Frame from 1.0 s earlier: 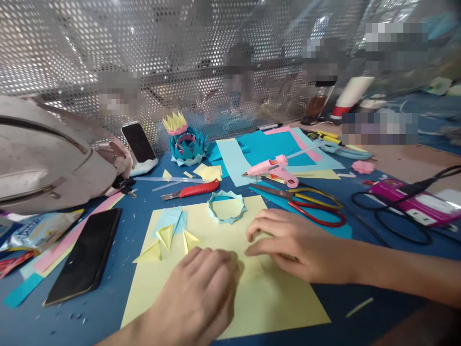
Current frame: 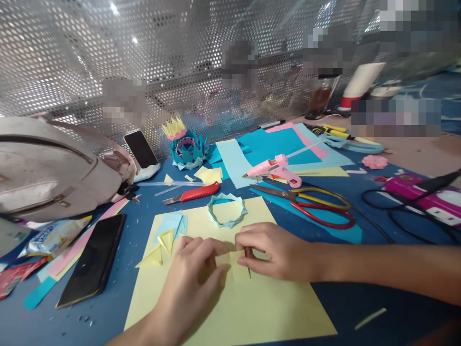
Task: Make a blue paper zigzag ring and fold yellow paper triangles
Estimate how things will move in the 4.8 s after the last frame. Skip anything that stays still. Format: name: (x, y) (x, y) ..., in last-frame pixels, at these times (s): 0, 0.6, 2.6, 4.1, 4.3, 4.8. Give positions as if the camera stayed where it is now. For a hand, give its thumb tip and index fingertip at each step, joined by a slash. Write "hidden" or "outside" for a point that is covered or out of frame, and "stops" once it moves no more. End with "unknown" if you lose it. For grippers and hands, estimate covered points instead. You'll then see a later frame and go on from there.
small yellow paper square: (235, 264) (232, 262) (220, 267) (234, 258) stops
left hand: (218, 260)/(226, 253) (220, 264)/(229, 266) (223, 279)/(219, 287) (227, 281)/(240, 275) stops
right hand: (239, 260)/(251, 261) (242, 260)/(234, 267) (241, 297)/(220, 262) (241, 250)/(249, 252) (240, 250)/(245, 251) (240, 247)/(237, 245)

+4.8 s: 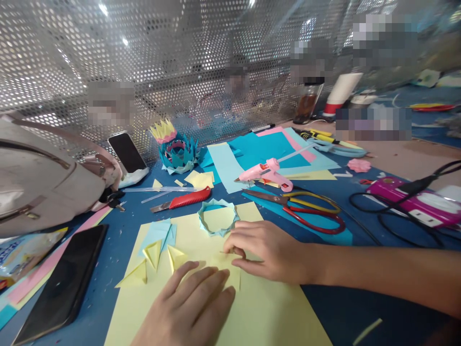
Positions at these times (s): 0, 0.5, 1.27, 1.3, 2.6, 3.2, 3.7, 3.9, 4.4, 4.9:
small yellow paper square: (226, 270) (237, 284) (231, 274) (231, 274) (229, 277) stops
left hand: (217, 302)/(232, 291) (207, 301)/(232, 286) (210, 297)/(224, 279) (209, 297)/(224, 279) (216, 304)/(224, 296) (216, 310)/(226, 300) (216, 314)/(226, 295) (219, 311)/(226, 295) (217, 316)/(227, 298) (217, 310)/(229, 299)
right hand: (232, 259)/(228, 256) (230, 269)/(237, 269) (231, 263)/(230, 261) (231, 263)/(230, 261) (242, 270)/(236, 280) (244, 270)/(239, 284) (245, 269)/(240, 285) (245, 269)/(240, 285) (246, 271)/(242, 286) (249, 270)/(246, 289)

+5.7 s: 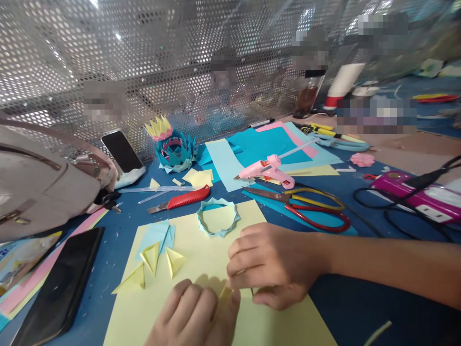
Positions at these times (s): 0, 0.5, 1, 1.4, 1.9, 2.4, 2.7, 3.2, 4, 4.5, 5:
small yellow paper square: (229, 288) (229, 284) (236, 283) (235, 293) (223, 291) (233, 299) (235, 299) (239, 290) (239, 294) stops
right hand: (251, 301)/(232, 289) (248, 344)/(221, 299) (265, 277)/(240, 255) (243, 288)/(236, 272) (243, 278)/(252, 285) (246, 300)/(262, 302) (241, 304)/(221, 289) (245, 285)/(249, 289) (227, 295)/(235, 279) (228, 293)/(234, 276) (228, 293)/(232, 276)

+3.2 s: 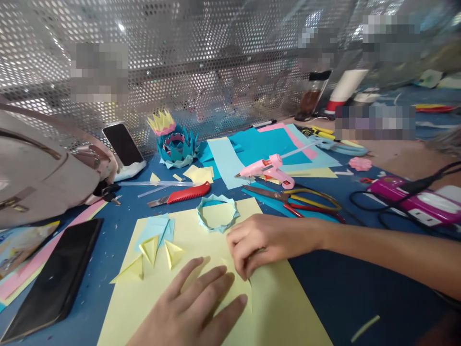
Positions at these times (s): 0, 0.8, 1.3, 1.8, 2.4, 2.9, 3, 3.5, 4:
small yellow paper square: (238, 283) (237, 287) (235, 288) (235, 288) (233, 285) (231, 285) (231, 286) (240, 293) (239, 287)
left hand: (236, 344)/(244, 298) (228, 318)/(250, 296) (227, 325)/(249, 299) (227, 326)/(247, 303) (228, 323)/(247, 307) (234, 326)/(247, 306) (238, 333)/(248, 303) (227, 306)/(236, 304) (233, 285)/(237, 301)
right hand: (244, 277)/(247, 282) (226, 287)/(233, 272) (226, 286)/(232, 270) (226, 286)/(231, 270) (254, 298)/(238, 285) (264, 304)/(238, 293) (262, 297)/(237, 288) (252, 289)/(231, 278) (278, 331)/(249, 313)

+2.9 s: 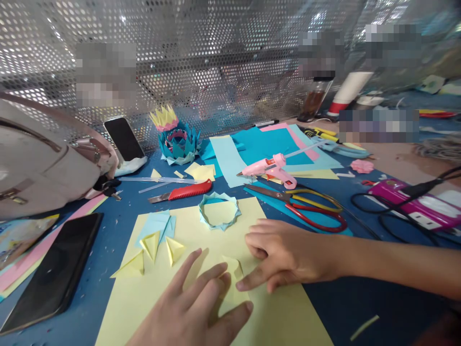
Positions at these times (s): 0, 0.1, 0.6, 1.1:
small yellow paper square: (233, 283) (234, 283) (242, 290) (242, 285)
left hand: (236, 323)/(249, 303) (241, 330)/(250, 301) (230, 303)/(239, 301) (237, 282)/(240, 299)
right hand: (268, 302)/(240, 290) (265, 295)/(239, 285) (254, 287)/(233, 276) (281, 329)/(252, 310)

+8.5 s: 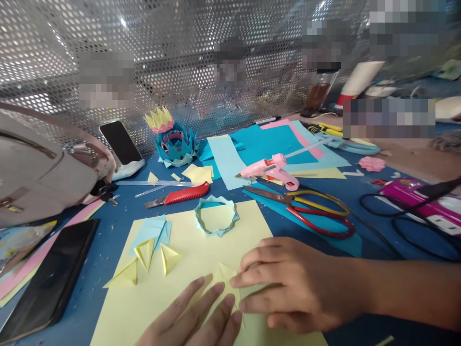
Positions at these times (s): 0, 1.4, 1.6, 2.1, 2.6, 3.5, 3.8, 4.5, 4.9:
small yellow paper square: (228, 286) (226, 294) (224, 293) (223, 294) (224, 298) (226, 297) (228, 292) stops
left hand: (220, 334)/(237, 311) (221, 341)/(242, 326) (222, 340)/(243, 326) outside/(243, 328) outside/(244, 333) outside/(243, 334) outside/(241, 322) outside/(246, 324) outside/(240, 325)
right hand: (268, 328)/(242, 309) (271, 344)/(238, 312) (271, 345)/(236, 310) (260, 340)/(225, 305) (233, 318)/(202, 288) (246, 302)/(219, 292) (248, 302)/(220, 290) (248, 302)/(218, 280) (247, 292)/(231, 282)

